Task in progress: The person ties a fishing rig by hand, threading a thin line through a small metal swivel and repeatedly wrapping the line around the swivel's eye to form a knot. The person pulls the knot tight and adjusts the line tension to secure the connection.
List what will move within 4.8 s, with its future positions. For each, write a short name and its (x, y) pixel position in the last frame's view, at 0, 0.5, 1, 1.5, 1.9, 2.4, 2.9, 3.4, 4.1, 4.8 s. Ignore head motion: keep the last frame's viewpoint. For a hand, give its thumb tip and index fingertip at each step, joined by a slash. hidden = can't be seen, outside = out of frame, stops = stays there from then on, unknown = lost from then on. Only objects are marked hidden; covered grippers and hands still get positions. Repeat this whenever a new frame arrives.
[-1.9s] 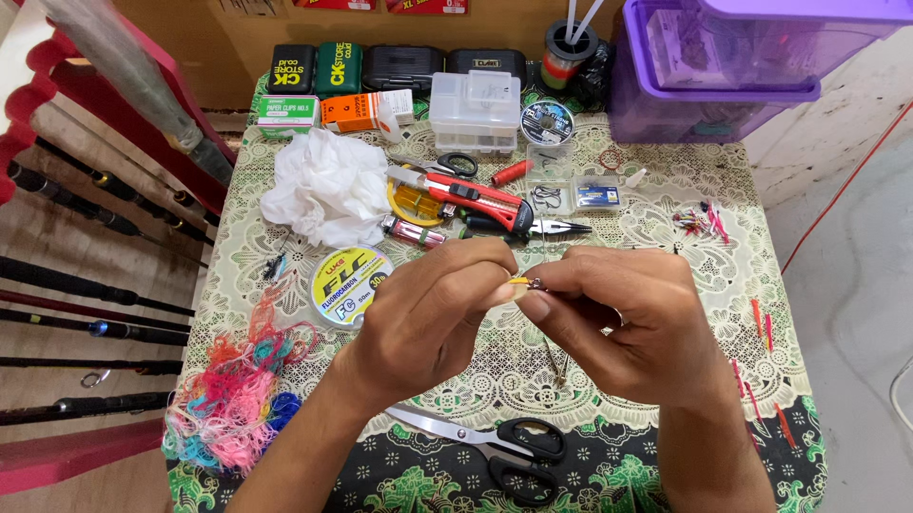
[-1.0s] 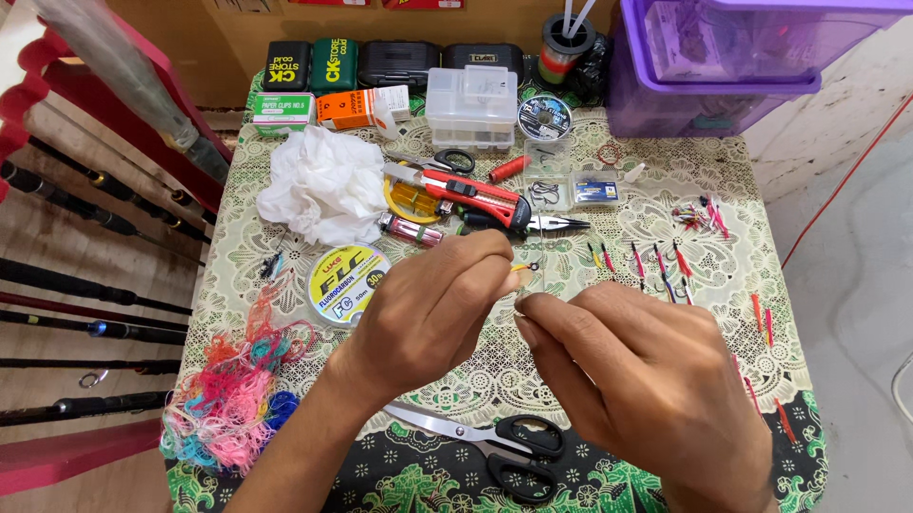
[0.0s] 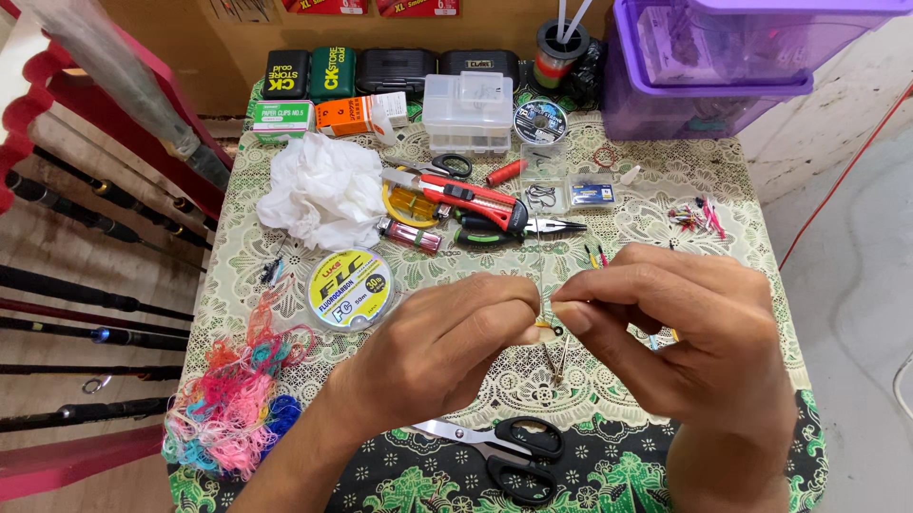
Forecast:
small metal swivel with yellow stem and thin line: (548, 328) (538, 313) (543, 322) (539, 324) (529, 312) (522, 299) (524, 290) (541, 314) (519, 316) (521, 282)
left hand: (527, 334)/(530, 320) (514, 320)/(525, 311) (516, 328)/(523, 319) (503, 329)/(519, 320) (496, 321)/(507, 308) (483, 313)/(500, 299) (502, 304)/(504, 287) (527, 319)/(523, 303) (483, 321)/(500, 310) (497, 291)/(503, 281)
right hand: (559, 306)/(570, 302) (546, 305)/(551, 293) (551, 310)/(563, 312) (540, 307)/(543, 324) (533, 313)/(525, 321) (516, 338)/(513, 332) (513, 340)/(523, 336) (565, 315)/(566, 316) (534, 292)/(536, 298) (534, 325)/(536, 322)

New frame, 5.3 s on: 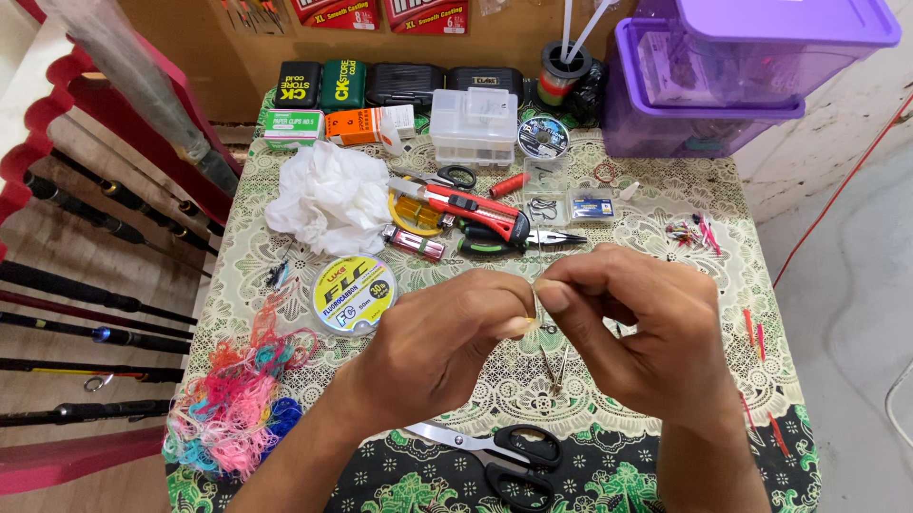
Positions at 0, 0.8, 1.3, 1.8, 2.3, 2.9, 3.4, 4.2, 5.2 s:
small metal swivel with yellow stem and thin line: (538, 325) (514, 273) (514, 271) (536, 302) (536, 319) (536, 321) (528, 323) (527, 296) (516, 276)
left hand: (509, 329)/(523, 322) (488, 285)/(497, 278) (486, 286)/(495, 276) (511, 310)/(517, 299) (506, 318)/(524, 312) (503, 308)/(516, 305) (493, 307)/(514, 305) (496, 295)/(508, 285) (500, 278)/(503, 271)
right hand: (546, 291)/(545, 292) (510, 317)/(517, 321) (520, 326)/(519, 323) (564, 298)/(566, 304) (551, 285)/(552, 288) (550, 288)/(553, 289) (538, 303)/(531, 302) (552, 289)/(524, 282) (527, 280)/(532, 271)

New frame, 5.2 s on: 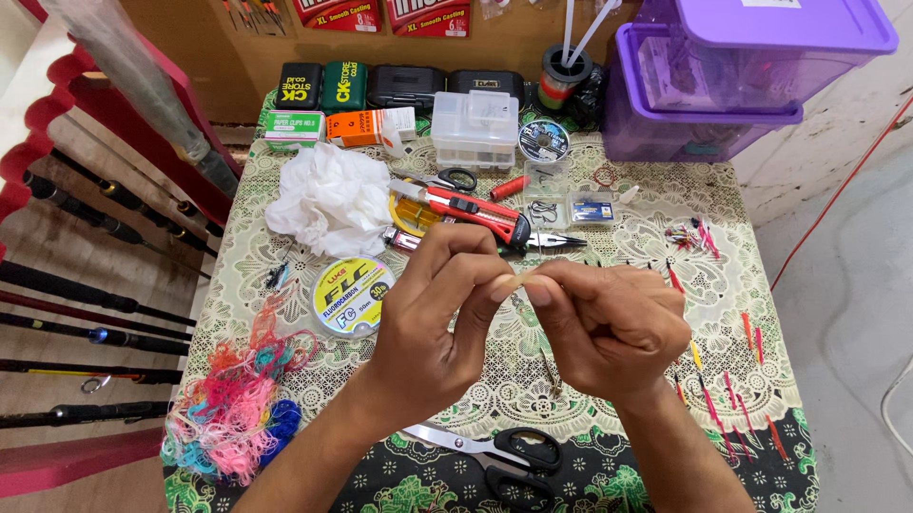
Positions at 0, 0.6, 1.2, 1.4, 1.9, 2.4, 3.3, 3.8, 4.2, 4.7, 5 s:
small metal swivel with yellow stem and thin line: (519, 281) (519, 277) (519, 262) (517, 261) (527, 266) (525, 267) (527, 293) (513, 273) (529, 276) (559, 333) (543, 337)
left hand: (505, 283)/(506, 276) (507, 274)/(510, 282) (498, 262)/(503, 259) (496, 260)/(496, 256) (520, 285)/(518, 262) (510, 272)/(518, 257) (492, 287)/(502, 279) (484, 277)/(493, 265) (503, 281)/(508, 268) (515, 322)/(540, 323) (504, 324)/(524, 326)
right hand: (530, 284)/(535, 276) (531, 279)/(534, 276) (537, 261)/(539, 257) (538, 262)/(539, 258) (534, 265)/(537, 263) (532, 264)/(535, 259) (547, 295)/(531, 283) (512, 293)/(517, 295) (533, 325)/(528, 321) (567, 298)/(571, 297) (542, 294)/(534, 298)

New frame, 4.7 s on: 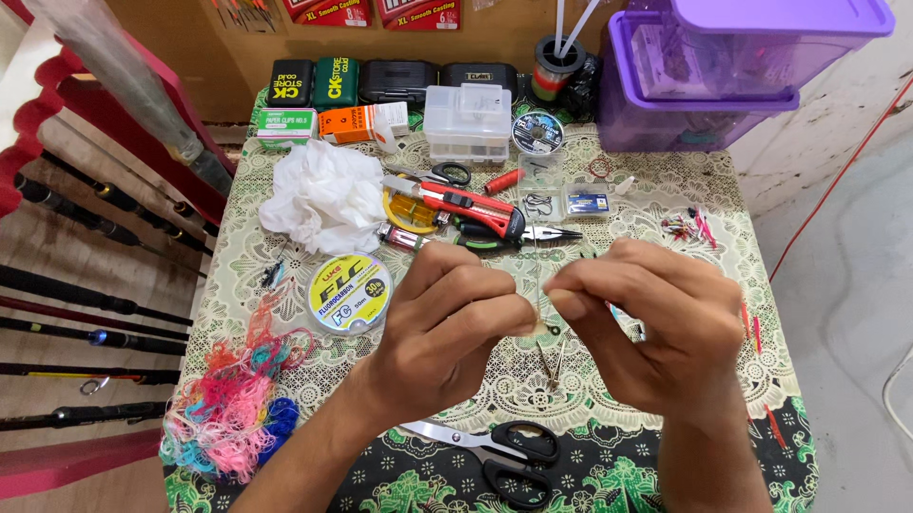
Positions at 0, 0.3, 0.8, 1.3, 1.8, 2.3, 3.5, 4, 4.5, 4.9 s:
small metal swivel with yellow stem and thin line: (546, 328) (530, 333) (491, 280) (536, 312) (512, 297) (512, 284) (516, 288) (536, 330) (500, 279) (528, 310)
left hand: (501, 318)/(528, 319) (491, 320)/(511, 321) (453, 287)/(464, 273) (508, 310)/(515, 302) (475, 299)/(486, 289) (484, 292)/(494, 280) (492, 288)/(497, 280) (495, 322)/(517, 317) (464, 288)/(479, 277) (495, 307)/(504, 304)
right hand: (555, 293)/(559, 292) (529, 289)/(523, 293) (489, 318)/(492, 320) (563, 295)/(568, 307) (512, 296)/(509, 291) (524, 323)/(521, 331) (522, 318)/(525, 323) (544, 286)/(546, 287) (494, 312)/(497, 314) (553, 299)/(557, 303)

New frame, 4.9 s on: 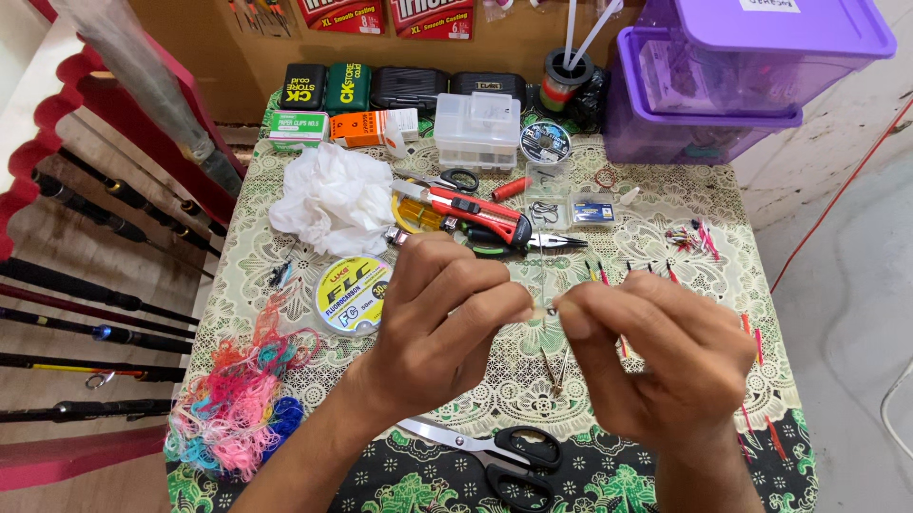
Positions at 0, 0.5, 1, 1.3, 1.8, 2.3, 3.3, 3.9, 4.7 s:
small metal swivel with yellow stem and thin line: (545, 311) (534, 306) (519, 273) (538, 295) (525, 286) (528, 289) (520, 277) (538, 312) (540, 303)
left hand: (513, 306)/(520, 304) (499, 297)/(513, 293) (491, 275)/(499, 266) (515, 287)/(516, 287) (494, 280)/(503, 274) (507, 286)/(511, 279) (488, 277)/(502, 269) (505, 299)/(518, 300) (515, 295)/(516, 295)
right hand: (569, 301)/(572, 305) (531, 291)/(532, 293) (530, 306)/(532, 313) (567, 281)/(569, 287) (526, 286)/(521, 284) (548, 294)/(553, 301) (519, 313)/(517, 315) (550, 274)/(548, 277) (573, 289)/(572, 294)

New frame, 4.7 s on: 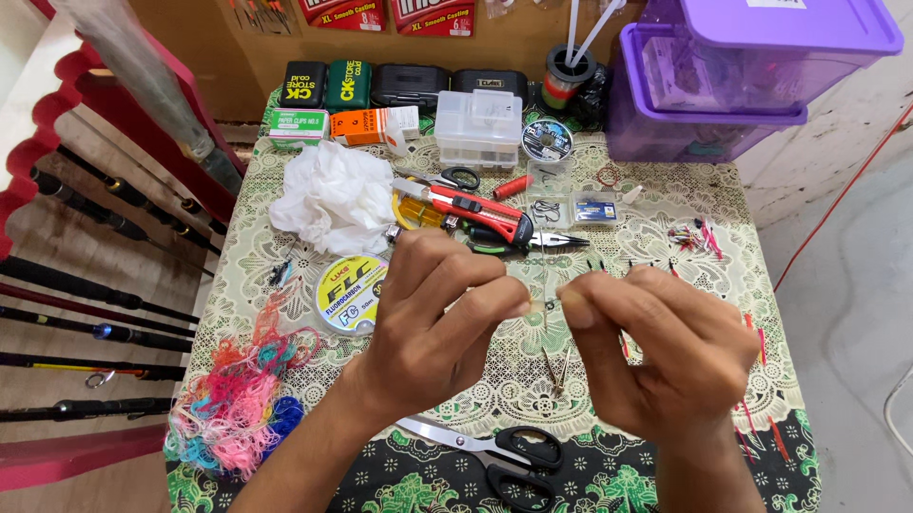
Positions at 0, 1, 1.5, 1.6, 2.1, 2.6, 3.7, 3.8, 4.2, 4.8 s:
small metal swivel with yellow stem and thin line: (542, 305) (533, 292) (531, 303) (523, 292) (542, 308) (529, 302) (525, 295) (518, 283) (531, 293) (516, 280)
left hand: (517, 296)/(517, 297) (512, 290)/(512, 283) (499, 298)/(509, 293) (492, 285)/(498, 282) (512, 302)/(520, 299) (497, 292)/(507, 288) (495, 288)/(504, 285) (482, 278)/(492, 276) (505, 288)/(510, 284) (485, 282)/(494, 273)
right hand: (575, 290)/(574, 295) (555, 301)/(555, 305) (535, 286)/(537, 285) (529, 297)/(527, 292) (569, 292)/(569, 300) (533, 293)/(527, 292) (528, 294)/(522, 293) (512, 299)/(522, 304) (560, 298)/(563, 307) (517, 307)/(516, 309)

